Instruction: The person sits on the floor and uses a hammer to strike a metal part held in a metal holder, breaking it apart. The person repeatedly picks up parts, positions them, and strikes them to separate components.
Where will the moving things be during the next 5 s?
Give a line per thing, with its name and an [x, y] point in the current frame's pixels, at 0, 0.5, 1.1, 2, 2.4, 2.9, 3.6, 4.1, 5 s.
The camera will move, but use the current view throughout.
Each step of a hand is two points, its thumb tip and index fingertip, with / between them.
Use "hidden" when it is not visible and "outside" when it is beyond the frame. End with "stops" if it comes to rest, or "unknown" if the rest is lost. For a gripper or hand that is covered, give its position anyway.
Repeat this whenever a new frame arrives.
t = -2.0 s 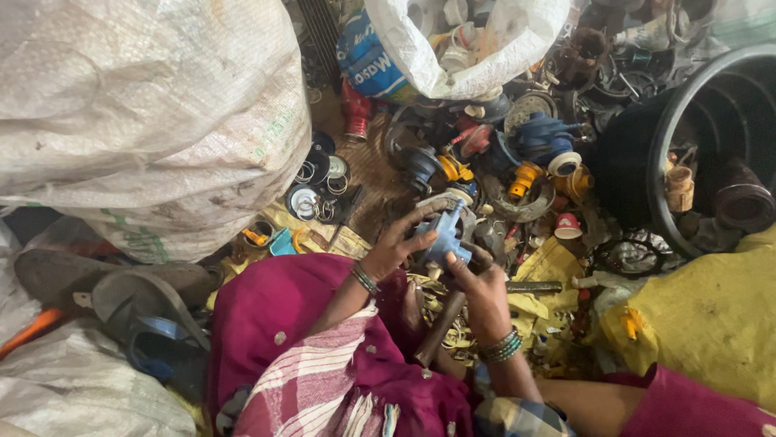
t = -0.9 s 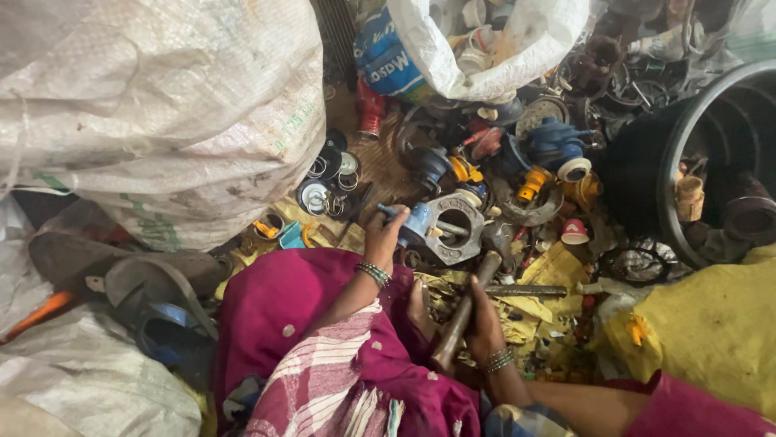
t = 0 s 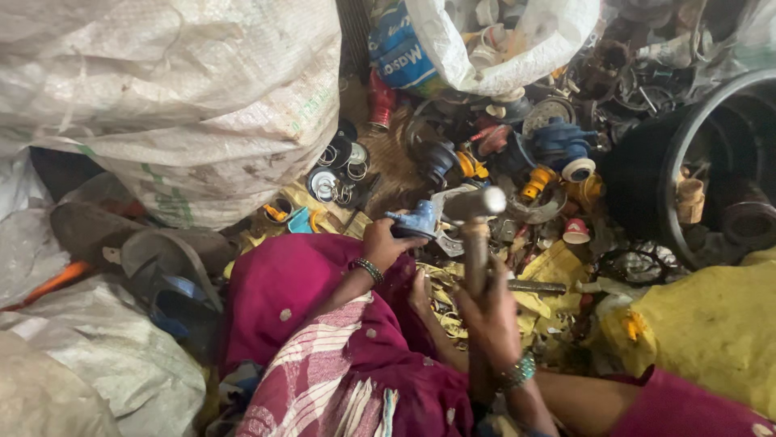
wooden-handled hammer: [477, 267] [553, 239] [526, 254] [577, 246] [479, 291] [525, 281] [565, 209] [547, 254] [496, 253]
left hand: [431, 242]/[407, 217] [435, 243]/[413, 215] [439, 244]/[417, 215] [426, 245]/[406, 215] [423, 236]/[398, 217] [423, 234]/[403, 206] [423, 231]/[411, 199] [423, 232]/[417, 200] [424, 227]/[420, 203]
right hand: [459, 289]/[488, 257] [516, 272]/[577, 237] [508, 279]/[540, 230] [536, 274]/[619, 229] [469, 290]/[480, 254] [501, 293]/[518, 263] [524, 248]/[576, 203] [533, 269]/[572, 232] [483, 273]/[512, 232]

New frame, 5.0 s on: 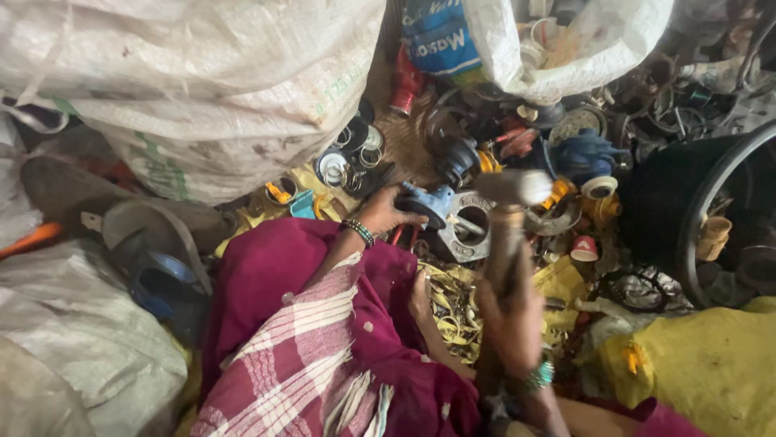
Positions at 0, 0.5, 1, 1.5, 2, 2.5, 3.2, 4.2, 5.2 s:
blue metal gas regulator: [426, 204] [422, 203] [416, 202] [430, 205] [417, 203] [423, 208] [436, 248] [443, 259] [453, 256]
wooden-handled hammer: [502, 261] [573, 257] [515, 295] [547, 278] [491, 298] [485, 312] [455, 323] stops
left hand: [427, 221]/[425, 194] [424, 223]/[419, 194] [421, 217]/[409, 191] [429, 227]/[429, 197] [416, 219]/[411, 191] [399, 192]/[411, 187] [418, 224]/[429, 230] [426, 241]/[440, 235] [440, 265]/[447, 239]
right hand: [485, 279]/[520, 241] [536, 276]/[593, 236] [498, 295]/[531, 263] [523, 291]/[585, 248] [473, 294]/[504, 261] [479, 295]/[476, 294] [464, 280]/[476, 262] [469, 277]/[471, 270] [476, 281]/[482, 278]

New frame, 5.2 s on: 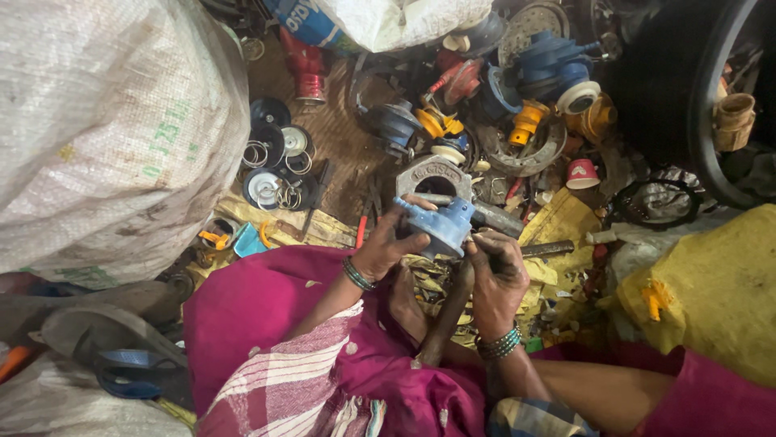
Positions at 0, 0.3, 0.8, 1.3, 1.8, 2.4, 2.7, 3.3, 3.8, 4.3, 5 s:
blue metal gas regulator: [439, 227] [439, 227] [441, 220] [446, 230] [446, 232] [445, 193] stops
wooden-handled hammer: [453, 305] [453, 305] [453, 305] [453, 305] [453, 305] [472, 274] [483, 273] [562, 268] [567, 271] [519, 276] [535, 275]
left hand: [427, 242]/[429, 210] [432, 256]/[431, 213] [446, 255]/[437, 210] [426, 267]/[447, 195] [445, 230]/[440, 195] [436, 192]/[426, 180] [440, 191]/[431, 175] [438, 189]/[424, 175] [446, 193]/[432, 180] [444, 187]/[425, 169] [445, 187]/[431, 175]
right hand: [472, 246]/[477, 241] [470, 246]/[473, 241] [468, 241]/[446, 225] [469, 240]/[457, 227] [448, 245]/[468, 216] [489, 254]/[482, 253] [490, 243]/[471, 249] [539, 281]/[577, 250] [547, 292]/[579, 260] [506, 287]/[526, 258] [521, 292]/[540, 264]

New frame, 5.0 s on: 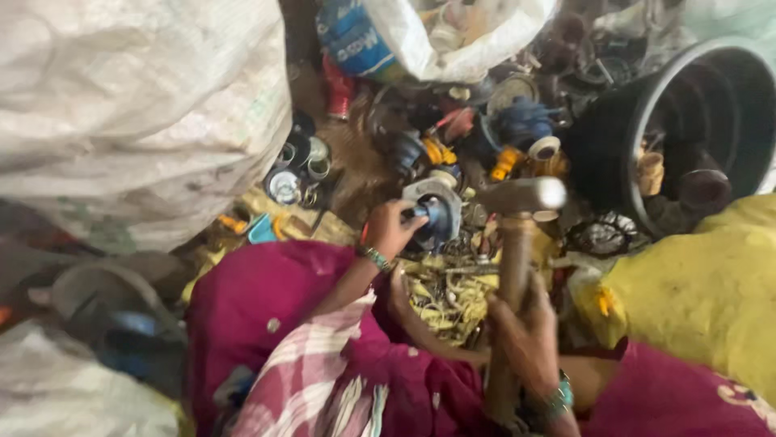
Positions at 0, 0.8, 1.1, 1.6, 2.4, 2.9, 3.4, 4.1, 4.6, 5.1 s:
wooden-handled hammer: [512, 282] [491, 294] [472, 314] [473, 312] [537, 287] [486, 284] [653, 335] [663, 342] [490, 306] [466, 321]
left hand: [428, 216]/[416, 204] [416, 220]/[403, 206] [418, 212]/[411, 198] [415, 234]/[415, 214] [423, 230]/[422, 214] [420, 232]/[421, 215] [421, 234]/[421, 216] [421, 232]/[419, 215] [411, 234]/[409, 212] [412, 239]/[410, 214]
right hand: [494, 307]/[510, 284] [479, 301]/[483, 286] [466, 307]/[464, 304] [460, 304]/[461, 298] [518, 302]/[532, 282] [475, 285]/[487, 275] [652, 328]/[682, 303] [668, 329]/[698, 308] [479, 304]/[479, 302] [454, 305]/[454, 312]

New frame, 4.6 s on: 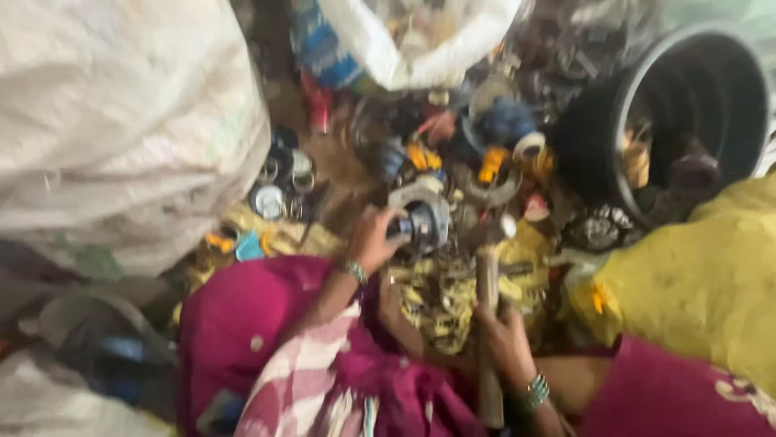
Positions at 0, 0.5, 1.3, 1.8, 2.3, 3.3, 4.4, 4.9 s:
wooden-handled hammer: [489, 310] [467, 326] [468, 324] [477, 301] [501, 288] [643, 314] [479, 290] [670, 344]
right hand: [479, 308]/[479, 306] [455, 311]/[455, 317] [455, 310]/[457, 315] [465, 310]/[476, 291] [483, 294]/[495, 281] [618, 298]/[627, 292] [468, 301]/[484, 277] [674, 335]/[711, 298]

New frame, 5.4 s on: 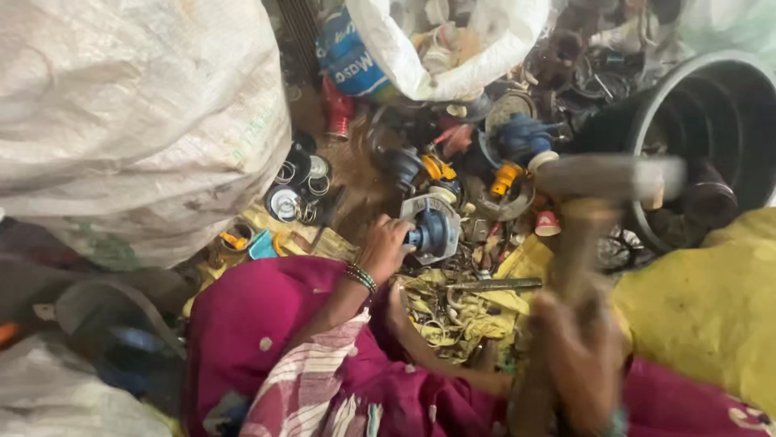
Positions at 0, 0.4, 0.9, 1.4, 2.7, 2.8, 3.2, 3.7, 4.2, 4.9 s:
blue metal gas regulator: [426, 233] [430, 234] [429, 233] [416, 219] [429, 232] [441, 253] [429, 233] [448, 244] [424, 235] [479, 225]
wooden-handled hammer: [566, 279] [630, 312] [636, 269] [499, 306] [494, 287] [474, 300] [606, 285] [485, 311] [667, 377] [496, 316]
left hand: [409, 249]/[412, 229] [415, 251]/[414, 230] [413, 248]/[414, 228] [407, 240]/[401, 220] [418, 249]/[417, 231] [421, 247]/[435, 232] [419, 250]/[418, 226] [416, 240]/[431, 226] [412, 250]/[405, 234] [412, 250]/[420, 222]
right hand: [548, 306]/[560, 292] [568, 305]/[589, 282] [578, 308]/[595, 286] [485, 297]/[484, 287] [477, 296]/[488, 281] [464, 307]/[472, 295] [569, 307]/[581, 295] [471, 309]/[481, 299] [681, 371]/[690, 345] [492, 306]/[484, 315]

